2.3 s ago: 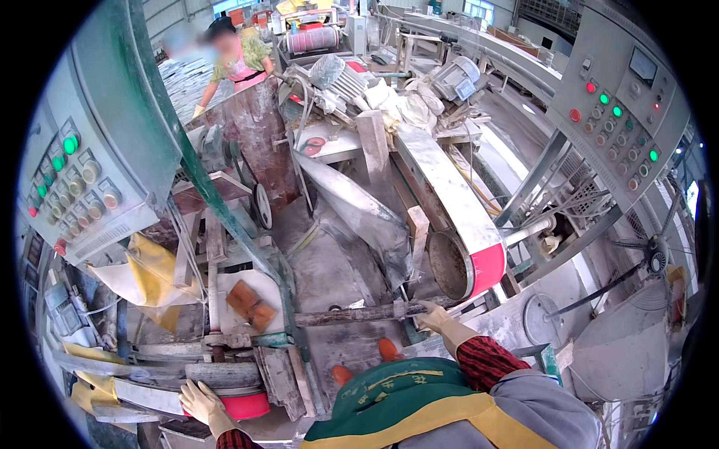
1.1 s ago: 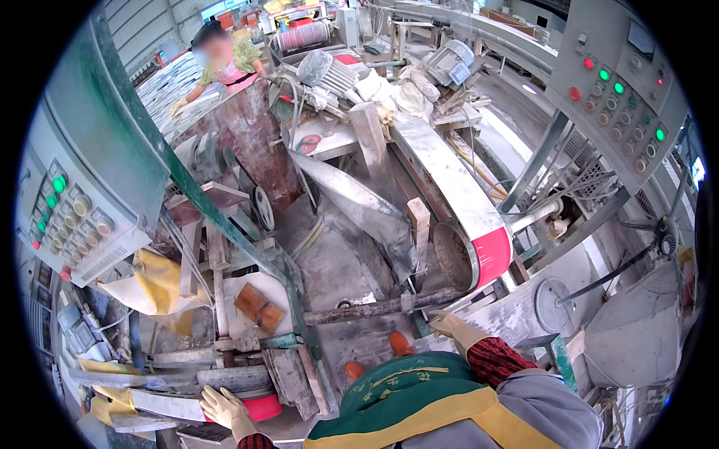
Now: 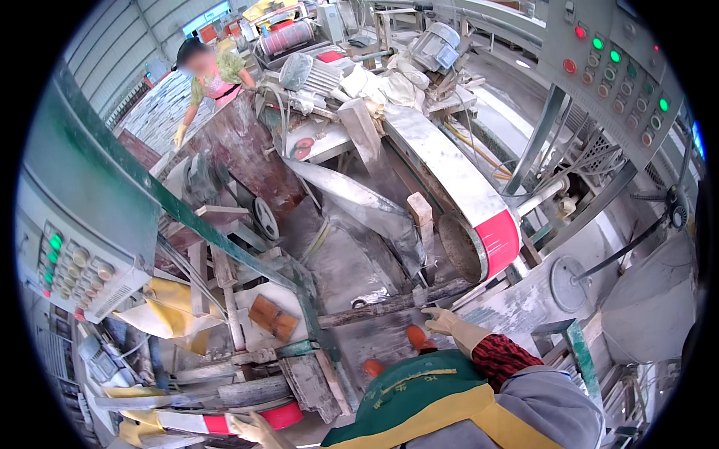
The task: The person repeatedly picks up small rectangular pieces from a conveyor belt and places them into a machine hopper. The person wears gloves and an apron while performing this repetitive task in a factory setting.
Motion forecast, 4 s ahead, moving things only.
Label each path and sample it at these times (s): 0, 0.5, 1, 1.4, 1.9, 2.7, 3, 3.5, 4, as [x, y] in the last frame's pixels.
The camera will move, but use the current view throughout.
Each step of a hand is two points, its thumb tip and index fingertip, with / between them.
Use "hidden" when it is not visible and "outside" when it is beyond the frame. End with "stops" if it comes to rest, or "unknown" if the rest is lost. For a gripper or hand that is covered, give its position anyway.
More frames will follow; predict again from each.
small white stone tile: [240, 423] [374, 297] [495, 231] [496, 224] [493, 218] stops
left hand: [250, 412]/[228, 416] [390, 319]/[375, 292] [277, 365]/[262, 347] [242, 405]/[226, 410] [240, 397]/[217, 400] [231, 397]/[220, 396] [232, 397]/[221, 398] [236, 399]/[223, 398] [255, 397]/[225, 395]
right hand: [426, 323]/[421, 311] [376, 320]/[377, 292] [489, 241]/[507, 231] [488, 231]/[505, 226] [494, 230]/[492, 233] [462, 307]/[463, 292] [428, 309]/[424, 295] [466, 318]/[465, 309] [451, 320]/[448, 308]

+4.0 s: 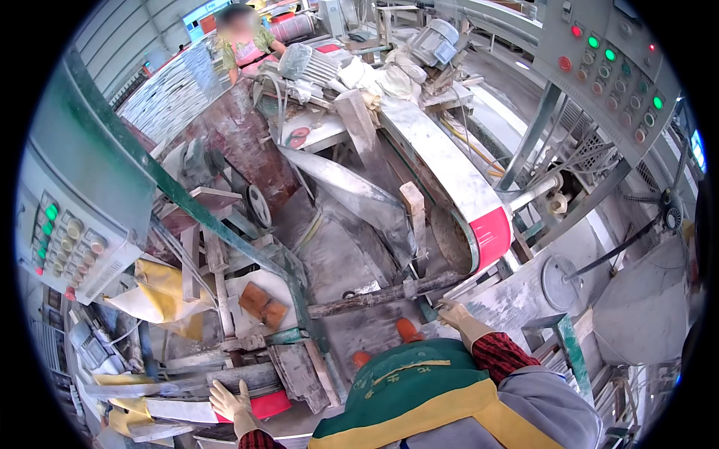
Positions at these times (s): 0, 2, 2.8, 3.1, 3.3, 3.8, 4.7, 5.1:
small white stone tile: [202, 412] [218, 408] [249, 402] [323, 276] [380, 241] [478, 211] [478, 204] [478, 204]
left hand: [243, 385]/[213, 383] [239, 389]/[209, 386] [256, 392]/[234, 386] [333, 293]/[317, 268] [376, 284]/[368, 244] [223, 397]/[209, 401] [224, 395]/[206, 400] [208, 388]/[193, 396]
right hand: [441, 312]/[438, 300] [443, 309]/[440, 297] [431, 308]/[428, 297] [350, 289]/[345, 274] [381, 248]/[386, 225] [482, 222]/[495, 209] [472, 221]/[478, 213] [483, 271]/[488, 259]

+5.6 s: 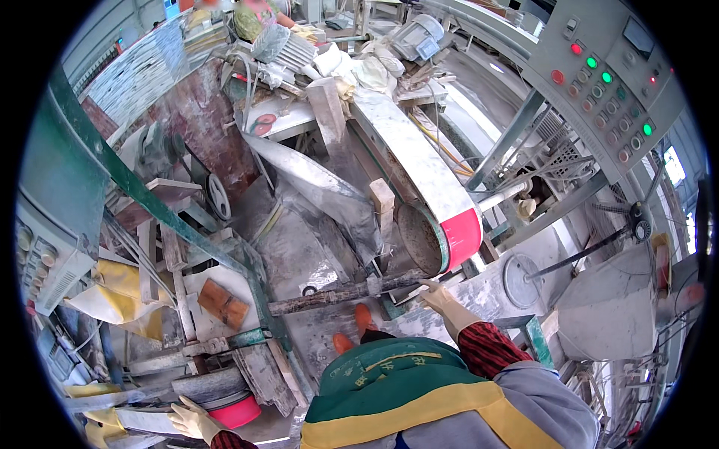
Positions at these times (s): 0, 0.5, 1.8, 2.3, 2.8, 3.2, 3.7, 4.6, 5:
small white stone tile: [171, 423] [179, 422] [444, 223] [461, 213] [467, 209] [460, 207] stops
left hand: [182, 402]/[170, 409] [183, 408]/[170, 416] [218, 345]/[196, 327] [193, 408]/[184, 419] [194, 408]/[177, 415] [178, 399]/[164, 403] [189, 398]/[179, 402] [194, 398]/[182, 402] [198, 397]/[184, 401]
right hand: [422, 294]/[419, 283] [429, 301]/[426, 290] [435, 236]/[449, 220] [454, 224]/[469, 218] [451, 222]/[461, 221] [449, 251]/[459, 237] [437, 308]/[437, 297] [431, 311]/[429, 300] [417, 305]/[414, 295]

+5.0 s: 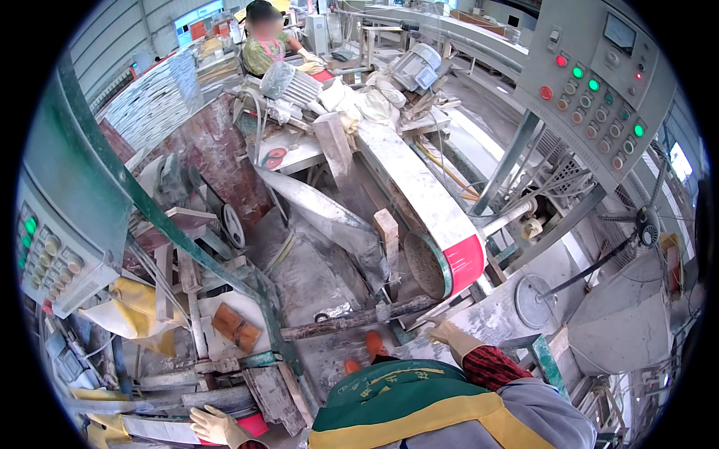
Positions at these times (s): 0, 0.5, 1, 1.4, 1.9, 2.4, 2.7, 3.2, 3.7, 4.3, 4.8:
small white stone tile: hidden [192, 433] [192, 433] [192, 433] [189, 434] [215, 430] [271, 366] [393, 264] [460, 241] [457, 237] [458, 235]
left hand: [206, 409]/[193, 412] [209, 409]/[195, 412] [215, 410]/[199, 411] [219, 409]/[202, 411] [194, 417]/[179, 430] [226, 420]/[201, 423] [288, 368]/[262, 351] [318, 356]/[309, 329] [202, 421]/[186, 425] [207, 421]/[189, 426] [193, 416]/[173, 420]
right hand: [424, 330]/[422, 320] [428, 334]/[428, 321] [424, 334]/[421, 325] [426, 334]/[422, 325] [422, 329]/[420, 319] [420, 340]/[417, 328] [361, 327]/[355, 316] [392, 272]/[403, 251] [460, 250]/[476, 236] [452, 247]/[464, 241] [456, 255]/[467, 248]

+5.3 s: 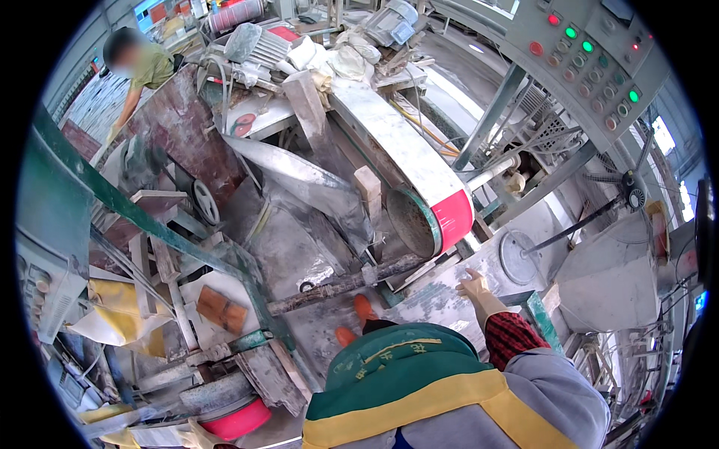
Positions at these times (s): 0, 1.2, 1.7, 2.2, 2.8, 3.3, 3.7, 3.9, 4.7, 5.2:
small white stone tile: [189, 433] [340, 259] [450, 203] [446, 201] [447, 199] [446, 190] stops
left hand: [189, 418]/[177, 431] [317, 308]/[298, 276] [202, 413]/[187, 418] [207, 413]/[192, 418] [210, 412]/[195, 418] [201, 415]/[189, 423] [204, 416]/[191, 424] [206, 415]/[193, 423] [211, 414]/[196, 423] [189, 420]/[181, 432]
right hand: [461, 280]/[466, 267] [344, 267]/[353, 236] [448, 215]/[466, 200] [449, 210]/[466, 198] [444, 207]/[452, 207] [428, 209]/[437, 186] [428, 203]/[431, 182] [428, 201]/[430, 181] [425, 196]/[428, 177] [448, 239]/[459, 220]

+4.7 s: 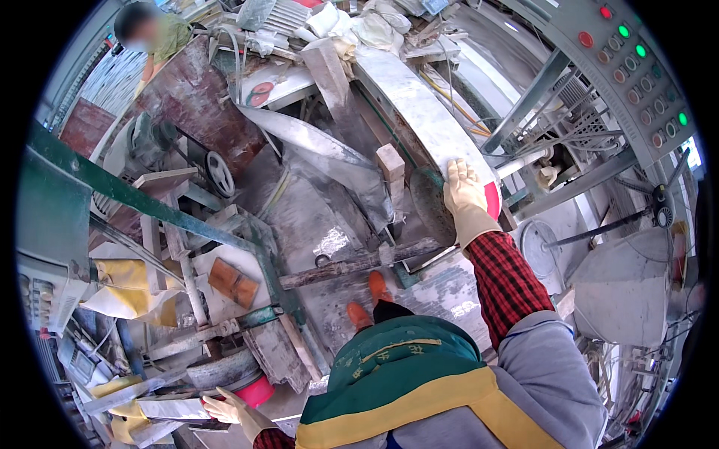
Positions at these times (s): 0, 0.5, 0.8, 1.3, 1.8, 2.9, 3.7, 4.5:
small white stone tile: [193, 409] [192, 408] [198, 407] [224, 390] [344, 237] [474, 190] [472, 179] [472, 179]
left hand: [216, 389]/[202, 398] [195, 394]/[187, 405] [199, 390]/[189, 402] [238, 379]/[216, 381] [340, 290]/[322, 252] [218, 390]/[201, 397] [209, 387]/[194, 395] [217, 384]/[198, 391]
right hand: [450, 182]/[455, 161] [470, 231]/[484, 211] [466, 275]/[476, 263] [385, 280]/[384, 267] [350, 252]/[362, 218] [470, 199]/[490, 191] [458, 200]/[470, 177] [455, 191]/[459, 170]

